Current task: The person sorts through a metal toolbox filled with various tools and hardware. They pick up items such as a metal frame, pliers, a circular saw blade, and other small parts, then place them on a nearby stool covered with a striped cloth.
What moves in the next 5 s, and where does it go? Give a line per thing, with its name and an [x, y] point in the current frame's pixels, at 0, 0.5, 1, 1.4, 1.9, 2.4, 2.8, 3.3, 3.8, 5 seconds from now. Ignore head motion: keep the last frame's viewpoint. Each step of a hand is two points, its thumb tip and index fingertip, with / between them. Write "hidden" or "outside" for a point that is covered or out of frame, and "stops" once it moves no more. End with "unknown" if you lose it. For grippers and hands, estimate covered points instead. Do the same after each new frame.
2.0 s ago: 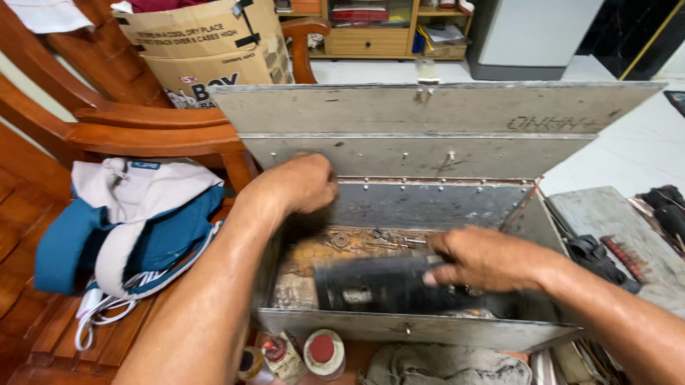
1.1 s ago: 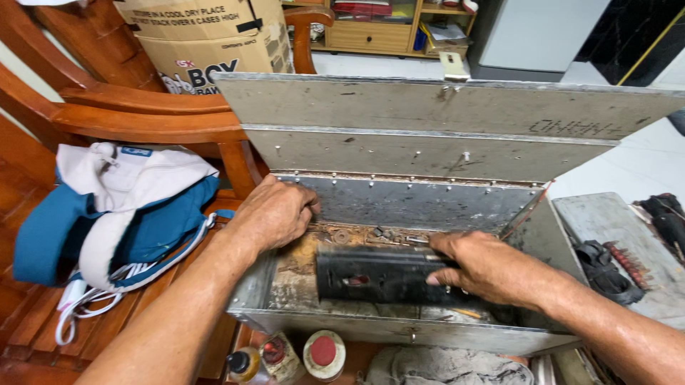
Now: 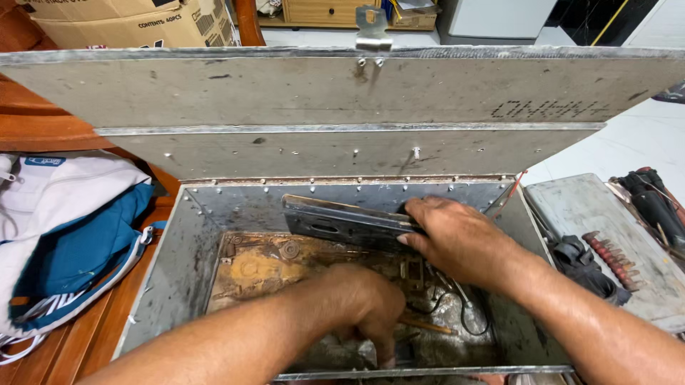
small dark grey flanged part: hidden hidden [288, 285] [288, 285] [288, 285] [288, 285] [288, 285] [288, 285] [288, 285] [308, 254]
left hand: [383, 369]/[359, 342] [379, 337]/[378, 335] [388, 310]/[400, 306] [391, 339]/[401, 324] [413, 366]/[418, 336] [397, 356]/[399, 339] [405, 361]/[432, 353] [406, 358]/[396, 358] [375, 360]/[362, 357] [288, 289]/[283, 287]
right hand: [404, 242]/[409, 215] [410, 235]/[416, 209] [410, 234]/[416, 207] [409, 234]/[416, 208] [408, 233]/[414, 209] [406, 234]/[416, 208] [406, 235]/[421, 213] [406, 236]/[423, 217] stops

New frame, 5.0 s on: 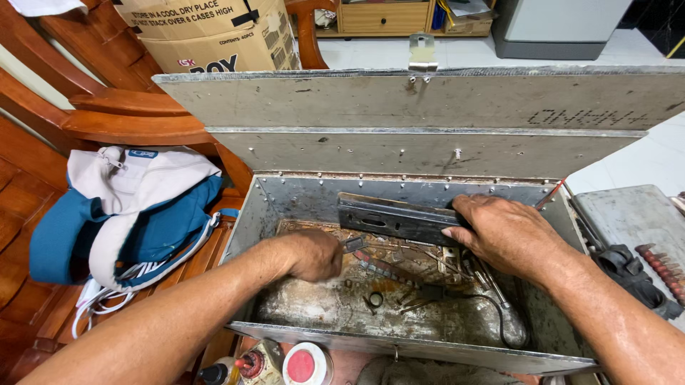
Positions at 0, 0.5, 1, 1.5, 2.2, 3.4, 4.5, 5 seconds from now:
black slotted metal plate: [412, 222] [410, 220] [411, 222] [411, 226] [455, 292] outside [652, 274] outside
left hand: [335, 273]/[330, 272] [389, 283]/[409, 273] [297, 283]/[300, 279] [285, 250]/[286, 241] [326, 256]/[312, 231] [568, 339]/[530, 302] [310, 256]/[299, 246] [371, 251]/[372, 242]
right hand: [447, 233]/[460, 215] [447, 232]/[462, 215] [450, 235]/[462, 217] [450, 234]/[453, 212] [484, 252]/[492, 219] outside [681, 257]/outside [632, 208]/[629, 201]

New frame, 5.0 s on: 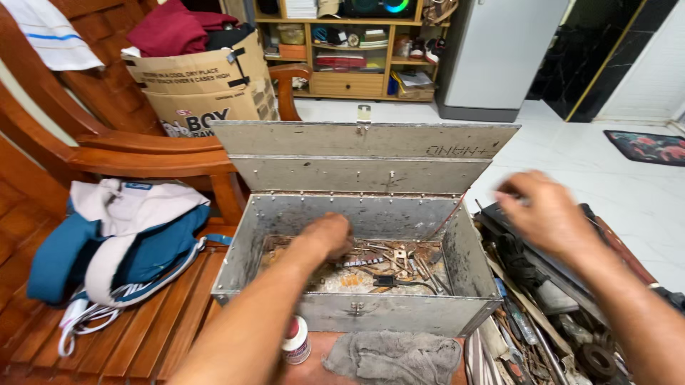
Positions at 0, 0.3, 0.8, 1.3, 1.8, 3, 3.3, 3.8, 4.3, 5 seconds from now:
black slotted metal plate: [541, 255] [541, 255] [541, 255] [541, 255] [541, 255] [541, 255] [541, 255] [541, 255] [569, 260] [667, 227]
red rail of sockets: [364, 261] [374, 253] [419, 239] [613, 255] outside hidden hidden hidden hidden outside
left hand: [345, 245]/[345, 240] [353, 252]/[356, 245] [418, 231]/[409, 239] [630, 263]/[616, 274] [554, 291]/[539, 294] [429, 253]/[423, 250] [433, 261]/[414, 258] [447, 274]/[417, 272] stops
right hand: [502, 201]/[503, 198] [400, 239]/[403, 239] [437, 233]/[440, 235] [634, 287]/[634, 286] outside [630, 348]/[634, 328] [598, 361]/[606, 354] outside [561, 290]/[599, 254] [674, 268]/outside

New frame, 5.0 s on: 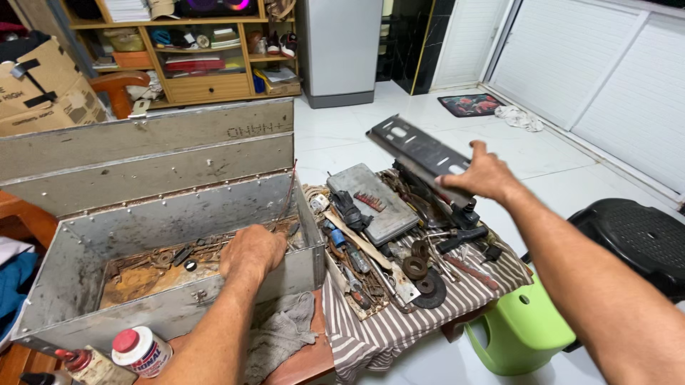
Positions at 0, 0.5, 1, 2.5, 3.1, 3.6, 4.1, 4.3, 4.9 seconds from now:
black slotted metal plate: [426, 156] [441, 150] [413, 184] [427, 194] stops
left hand: [281, 237]/[266, 248] [283, 236]/[265, 247] [286, 232]/[267, 245] [281, 246]/[276, 250] [155, 255]/[147, 245] [153, 272]/[141, 250] [188, 264]/[190, 248] [190, 261]/[196, 247] [189, 262]/[197, 250]
right hand: [440, 184]/[476, 147] [446, 181]/[484, 148] [412, 203]/[442, 178] [367, 169]/[380, 157] [265, 219]/[271, 219] [283, 237]/[283, 233] [269, 228]/[272, 222] [269, 233]/[271, 225] [238, 274]/[238, 250]

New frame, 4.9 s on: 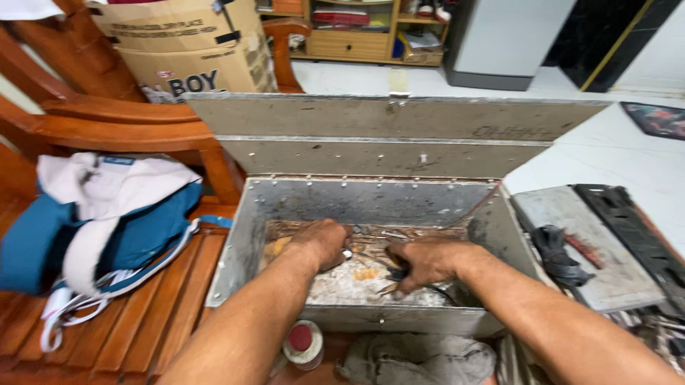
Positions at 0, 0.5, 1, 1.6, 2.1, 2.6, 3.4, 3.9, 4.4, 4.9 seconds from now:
small round metal ring: [347, 253] [348, 236] [325, 233] [428, 268] [559, 282] hidden hidden hidden hidden hidden
left hand: [339, 253]/[347, 241] [349, 244]/[343, 231] [321, 243]/[310, 232] [433, 293]/[419, 261] [427, 301]/[410, 274] [429, 291]/[402, 281] [422, 293]/[406, 291] [329, 245]/[328, 241] [277, 245]/[280, 235] [281, 234]/[281, 226]
right hand: [397, 293]/[395, 258] [394, 267]/[400, 247] [396, 238]/[400, 229] [439, 260]/[426, 272] [573, 294]/[570, 296] [592, 331]/[589, 319] [567, 304]/[562, 289] [453, 238]/[442, 233] [445, 244]/[443, 245] [437, 238]/[434, 232]

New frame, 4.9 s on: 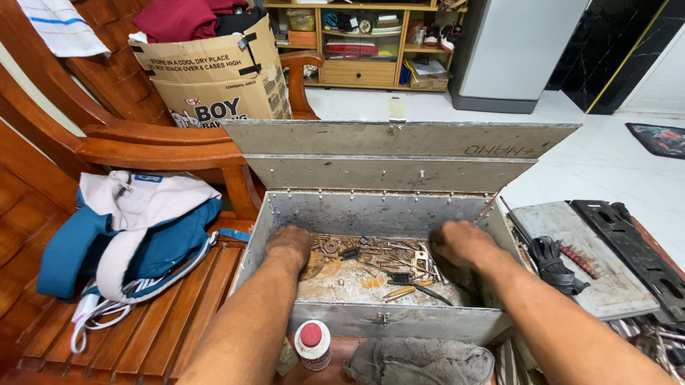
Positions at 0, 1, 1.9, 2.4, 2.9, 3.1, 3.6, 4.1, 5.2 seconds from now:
small dark grey flanged part: [350, 253] [350, 253] [367, 240] [377, 233] [526, 252] [626, 265] hidden hidden hidden
small black rectangular block: [400, 278] [400, 278] hidden hidden hidden hidden outside hidden hidden
left hand: [298, 243]/[297, 236] [332, 248]/[331, 241] [346, 253]/[345, 245] [385, 242]/[381, 235] [540, 229]/[514, 213] [672, 288]/[629, 249] outside/[663, 341] [661, 380]/[636, 347] outside/[640, 367]
right hand: [442, 249]/[439, 243] [422, 242]/[420, 229] [428, 245]/[424, 224] [421, 237]/[416, 230] [529, 208]/[521, 222] [632, 246]/[625, 252] outside [681, 373]/[679, 368] outside

